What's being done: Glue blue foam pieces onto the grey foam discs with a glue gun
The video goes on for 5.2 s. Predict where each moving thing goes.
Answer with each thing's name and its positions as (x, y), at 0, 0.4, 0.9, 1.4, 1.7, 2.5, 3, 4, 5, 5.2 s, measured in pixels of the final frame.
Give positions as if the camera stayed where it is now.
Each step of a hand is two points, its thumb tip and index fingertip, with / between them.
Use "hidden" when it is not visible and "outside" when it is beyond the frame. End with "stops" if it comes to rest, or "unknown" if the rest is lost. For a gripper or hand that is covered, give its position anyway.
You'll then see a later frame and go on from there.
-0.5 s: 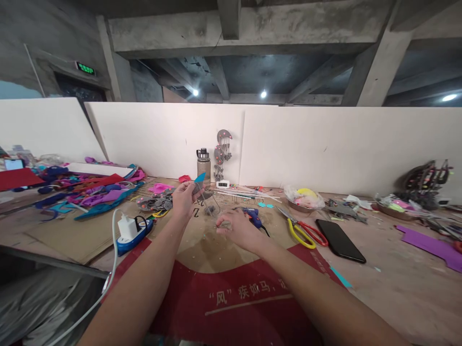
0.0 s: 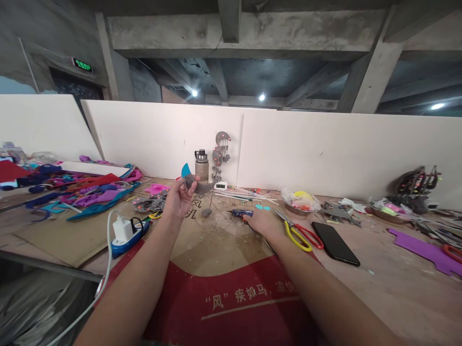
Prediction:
grey foam crescent with blue tip and string: (191, 180) (211, 192) (213, 194) (214, 195) (214, 195) (212, 191) (215, 194) (224, 199) stops
dark blue glue gun: (244, 214) (242, 207) (239, 196) (236, 198) (236, 198) (240, 195) (252, 211) (262, 217) stops
left hand: (185, 177)/(187, 178) (208, 188)/(206, 191) (211, 190)/(207, 193) (213, 191)/(209, 194) (213, 190)/(208, 193) (210, 188)/(208, 191) (213, 190)/(211, 193) (223, 195)/(218, 199) stops

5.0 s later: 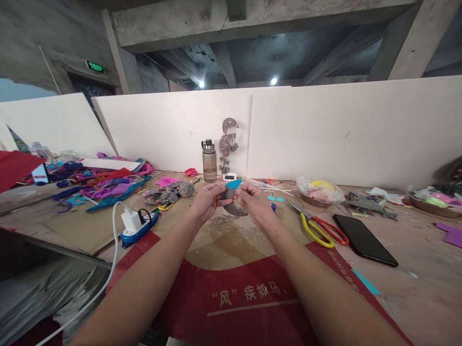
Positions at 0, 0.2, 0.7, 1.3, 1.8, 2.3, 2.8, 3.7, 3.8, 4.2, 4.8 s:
grey foam crescent with blue tip and string: (231, 192) (230, 193) (231, 194) (238, 196) (233, 191) (234, 193) (235, 193) (187, 172) (182, 169) (206, 173) (205, 172)
left hand: (226, 187)/(225, 188) (226, 187)/(225, 188) (229, 189)/(228, 190) (234, 195)/(233, 193) (234, 194)/(233, 193) (238, 192)/(234, 194) (238, 194)/(235, 195) (180, 170)/(180, 170) (175, 170)/(175, 170) (197, 172)/(199, 170) (205, 173)/(205, 177)
right hand: (237, 190)/(239, 195) (236, 191)/(237, 196) (237, 193)/(238, 196) (244, 192)/(243, 194) (237, 193)/(234, 195) (239, 192)/(239, 195) (241, 191)/(240, 195) (230, 226)/(225, 236) (240, 219)/(233, 231) (220, 207)/(223, 188) (224, 217)/(229, 216)

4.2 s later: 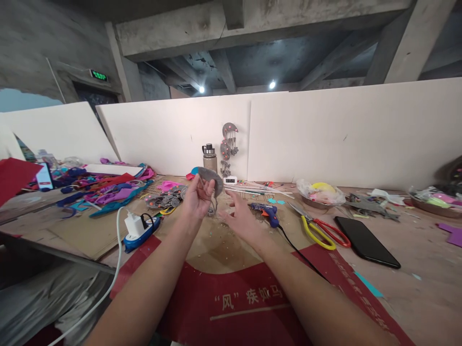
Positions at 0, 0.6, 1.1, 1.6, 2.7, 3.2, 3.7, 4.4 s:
grey foam crescent with blue tip and string: (206, 177) (206, 177) (222, 184) (234, 193) (227, 190) (205, 180) (211, 183) (215, 185)
dark blue glue gun: (268, 211) (268, 211) (268, 211) (268, 211) (268, 211) (263, 198) (260, 189) (236, 188)
left hand: (198, 176)/(200, 174) (206, 177)/(206, 181) (220, 186)/(221, 186) (235, 192)/(233, 196) (225, 191)/(225, 192) (204, 181)/(204, 183) (210, 182)/(210, 184) (215, 184)/(216, 186)
right hand: (221, 211)/(223, 192) (226, 221)/(230, 219) (236, 209)/(237, 212) (235, 199)/(235, 199) (239, 206)/(233, 207) unknown

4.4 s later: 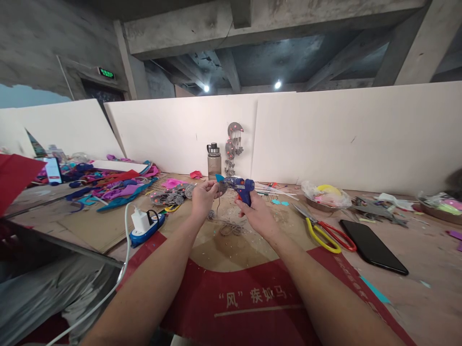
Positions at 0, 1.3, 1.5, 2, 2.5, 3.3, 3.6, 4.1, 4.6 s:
grey foam crescent with blue tip and string: (220, 184) (220, 182) (220, 183) (220, 182) (224, 182) (231, 188) stops
dark blue glue gun: (243, 187) (242, 189) (243, 188) (252, 185) (252, 207) (271, 213) stops
left hand: (220, 183)/(221, 185) (219, 184)/(221, 184) (219, 183)/(220, 183) (217, 183)/(218, 183) (222, 185)/(223, 184) (230, 187)/(230, 189) stops
right hand: (238, 201)/(237, 196) (238, 201)/(236, 197) (239, 201)/(238, 196) (245, 196)/(247, 192) (247, 194)/(255, 196) (240, 188)/(239, 190) (243, 188)/(241, 188) (241, 187)/(237, 188) unknown

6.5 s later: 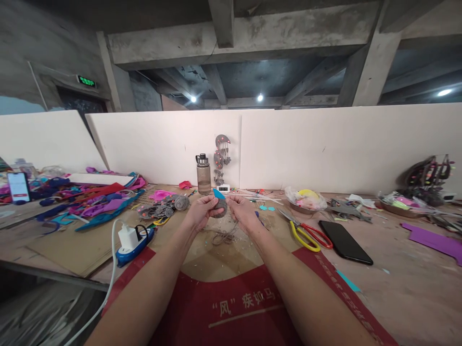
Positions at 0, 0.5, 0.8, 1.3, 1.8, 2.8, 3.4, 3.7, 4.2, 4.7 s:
grey foam crescent with blue tip and string: (219, 203) (223, 203) (223, 201) (220, 203) (218, 200) (219, 199) (223, 197) (226, 198) (223, 198) (212, 196)
left hand: (221, 200)/(219, 201) (224, 202)/(222, 203) (225, 199)/(223, 202) (223, 199)/(222, 202) (220, 198)/(221, 199) (220, 198)/(217, 199) (227, 203)/(221, 197) (225, 199)/(221, 198) (223, 197)/(222, 197) (210, 191)/(209, 192)
right hand: (225, 199)/(226, 201) (228, 198)/(230, 201) (227, 198)/(229, 201) (224, 198)/(226, 202) (224, 200)/(229, 202) (223, 197)/(224, 199) (224, 196)/(225, 198) (224, 197)/(225, 200) (223, 198)/(225, 201) (221, 201)/(220, 210)

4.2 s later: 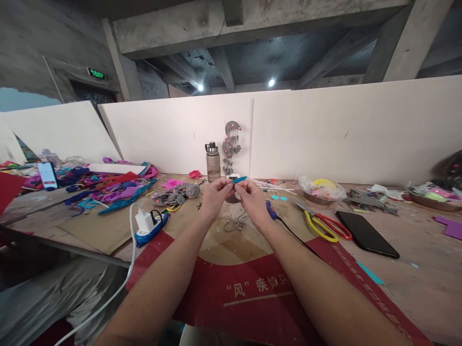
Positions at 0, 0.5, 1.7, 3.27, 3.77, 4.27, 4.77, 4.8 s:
grey foam crescent with blue tip and string: (235, 185) (224, 183) (220, 177) (228, 181) (227, 181) (227, 181) (233, 182) (233, 182)
dark blue glue gun: (270, 209) (270, 209) (260, 175) (253, 187) (257, 193) (262, 198) (266, 203) (266, 203)
left hand: (235, 184)/(234, 184) (222, 178)/(220, 179) (216, 175)/(218, 177) (228, 178)/(228, 182) (225, 177)/(225, 181) (228, 182)/(227, 181) (230, 182)/(231, 183) (231, 182)/(231, 183)
right hand: (235, 185)/(237, 188) (233, 188)/(232, 197) (257, 193)/(257, 188) (250, 201)/(249, 198) unknown

